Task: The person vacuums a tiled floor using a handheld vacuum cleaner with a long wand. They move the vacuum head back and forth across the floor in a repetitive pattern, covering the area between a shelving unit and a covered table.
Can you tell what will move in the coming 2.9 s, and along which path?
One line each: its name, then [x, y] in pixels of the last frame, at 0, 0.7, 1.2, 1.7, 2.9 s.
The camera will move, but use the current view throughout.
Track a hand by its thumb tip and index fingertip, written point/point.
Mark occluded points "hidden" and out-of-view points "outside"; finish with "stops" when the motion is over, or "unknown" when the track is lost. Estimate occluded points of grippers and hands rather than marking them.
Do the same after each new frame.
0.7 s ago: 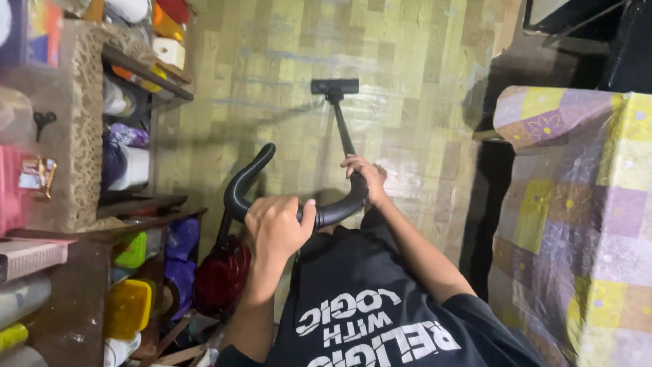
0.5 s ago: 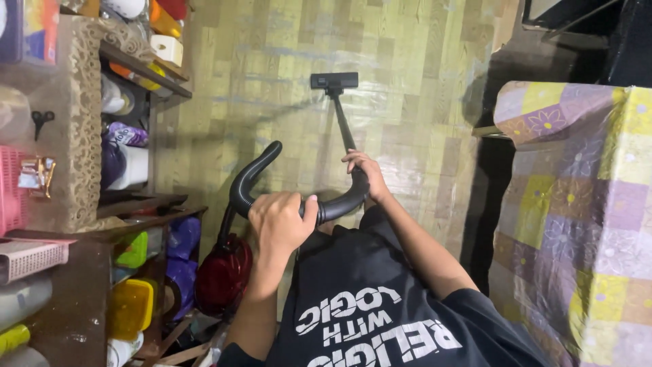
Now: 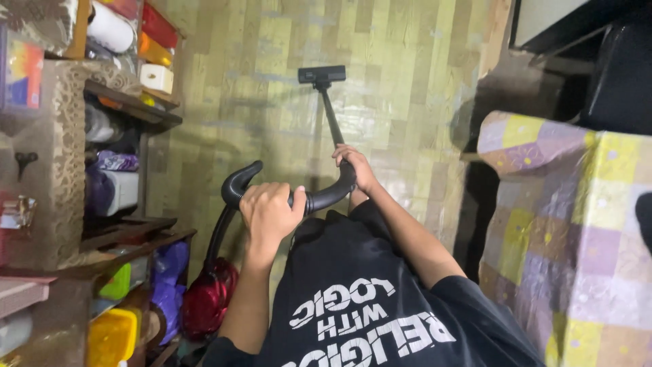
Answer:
black vacuum wand with hose and floor head: [337, 135] [321, 33] outside outside [297, 25]
left hand: [298, 190]/[285, 205] [276, 72]/[264, 87] outside/[239, 6] outside [237, 55]/[229, 72]
right hand: [342, 154]/[338, 163] [329, 64]/[321, 78] outside/[304, 12] outside [312, 54]/[304, 73]

